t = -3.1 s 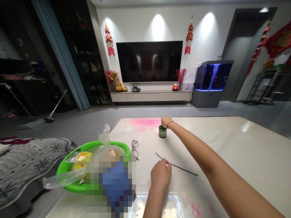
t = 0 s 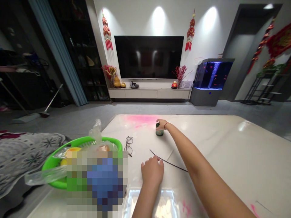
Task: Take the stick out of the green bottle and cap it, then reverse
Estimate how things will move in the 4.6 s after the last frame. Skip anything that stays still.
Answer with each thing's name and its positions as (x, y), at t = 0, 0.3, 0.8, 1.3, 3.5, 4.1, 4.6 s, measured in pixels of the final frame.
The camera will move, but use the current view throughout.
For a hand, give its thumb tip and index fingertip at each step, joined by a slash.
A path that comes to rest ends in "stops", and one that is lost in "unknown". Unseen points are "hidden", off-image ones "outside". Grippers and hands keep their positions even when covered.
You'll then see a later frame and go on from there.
green glass bottle: (159, 130) (163, 139) (167, 148) (167, 148) hidden (167, 150) (167, 150)
shiny green bottle cap: hidden (196, 167) (198, 165) (184, 139) (169, 139) stops
thin black reed stick: (169, 163) (169, 163) (169, 163) (169, 163) (169, 163) (172, 163) (172, 153)
thin white stick: (170, 156) (168, 157) (212, 174) (212, 174) (212, 174) (212, 174) (209, 176)
left hand: (160, 160)/(160, 161) (165, 162)/(164, 162) (163, 162)/(163, 166) (164, 159)/(161, 155) unknown
right hand: (156, 131)/(156, 122) (161, 143)/(158, 129) (193, 155)/(197, 152) (180, 139)/(186, 143) (176, 143)/(175, 139) (178, 164)/(174, 164) (179, 158)/(179, 160)

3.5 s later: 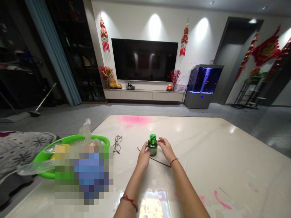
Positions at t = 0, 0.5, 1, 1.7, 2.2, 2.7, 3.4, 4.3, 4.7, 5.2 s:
thin black reed stick: (154, 159) (154, 160) (154, 150) (186, 166) (173, 157) (164, 153) (162, 149) (165, 152) stops
thin white stick: (185, 167) (185, 167) (184, 170) (182, 173) (172, 165) (162, 157) hidden hidden hidden hidden
right hand: (159, 142)/(159, 139) (159, 161)/(156, 161) (159, 154)/(159, 156) (187, 168)/(187, 166) (172, 157)/(172, 156) (163, 151)/(163, 153) (159, 148)/(159, 147) (164, 150)/(173, 156) (157, 162)/(168, 168) (176, 142)/(174, 157)

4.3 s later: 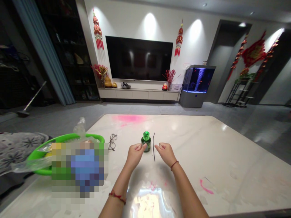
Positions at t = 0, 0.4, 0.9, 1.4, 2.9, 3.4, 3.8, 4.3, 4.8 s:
green glass bottle: (146, 145) (146, 145) (146, 145) (146, 145) (145, 150) (145, 155) (145, 159) stops
shiny green bottle cap: (146, 136) (146, 136) (146, 136) (146, 136) (145, 141) (145, 145) (145, 148) stops
left hand: (148, 144)/(136, 151) (151, 153)/(140, 162) (131, 139)/(134, 154) (131, 148)/(131, 152) (142, 148)/(142, 147) (144, 155)/(142, 148) (144, 156)/(142, 151) (147, 161)/(144, 151) (147, 161)/(143, 149)
right hand: (156, 146)/(164, 151) (150, 157)/(160, 162) (168, 139)/(166, 153) (154, 142)/(154, 149) (143, 153)/(146, 144) (143, 158)/(146, 149) (147, 155)/(147, 153) (143, 153)/(146, 145) (144, 153)/(144, 147)

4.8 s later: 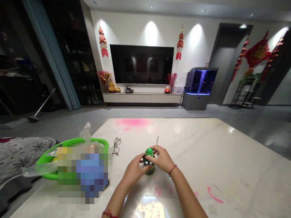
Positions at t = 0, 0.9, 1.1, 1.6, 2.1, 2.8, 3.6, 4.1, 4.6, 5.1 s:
right hand: (148, 158)/(148, 151) (147, 159)/(149, 145) (148, 159)/(150, 146) (149, 159)/(148, 151) (144, 158)/(145, 147) (149, 160)/(150, 149) (145, 159)/(146, 149) (146, 159)/(147, 147) (150, 159)/(151, 147) (151, 161)/(150, 150)

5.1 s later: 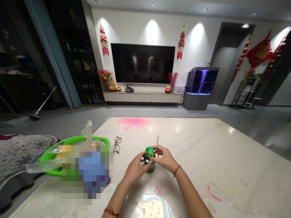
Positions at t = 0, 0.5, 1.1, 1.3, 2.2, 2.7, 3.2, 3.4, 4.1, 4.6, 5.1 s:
green glass bottle: (150, 163) (150, 164) (150, 164) (150, 163) (149, 162) (149, 162) (148, 158) (148, 157) (150, 159) stops
right hand: (151, 159)/(150, 149) (148, 159)/(148, 148) (150, 159)/(148, 147) (148, 159)/(148, 146) (151, 158)/(151, 148) (151, 158)/(150, 148) (150, 152)/(152, 143) (151, 152)/(152, 142) (149, 152)/(155, 138) (149, 153)/(154, 141) (151, 154)/(152, 142)

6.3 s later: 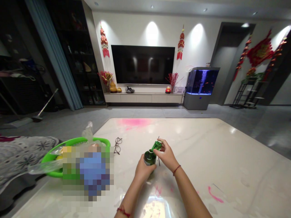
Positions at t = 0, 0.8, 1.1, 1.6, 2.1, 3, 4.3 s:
green glass bottle: (150, 159) (149, 159) (147, 157) (143, 156) (142, 154) (141, 152) (141, 152)
shiny green bottle cap: (157, 146) (158, 146) (158, 146) (158, 146) (158, 147) (158, 147) (151, 149)
left hand: (155, 166)/(151, 156) (154, 165)/(149, 157) (152, 163)/(147, 155) (150, 161)/(143, 153) (148, 159)/(142, 152) (150, 155)/(139, 143) (151, 153)/(150, 145)
right hand: (155, 150)/(157, 140) (155, 150)/(157, 141) (155, 150)/(158, 141) (155, 151)/(158, 141) (156, 150)/(158, 140) (156, 151)/(157, 142) (161, 151)/(158, 143)

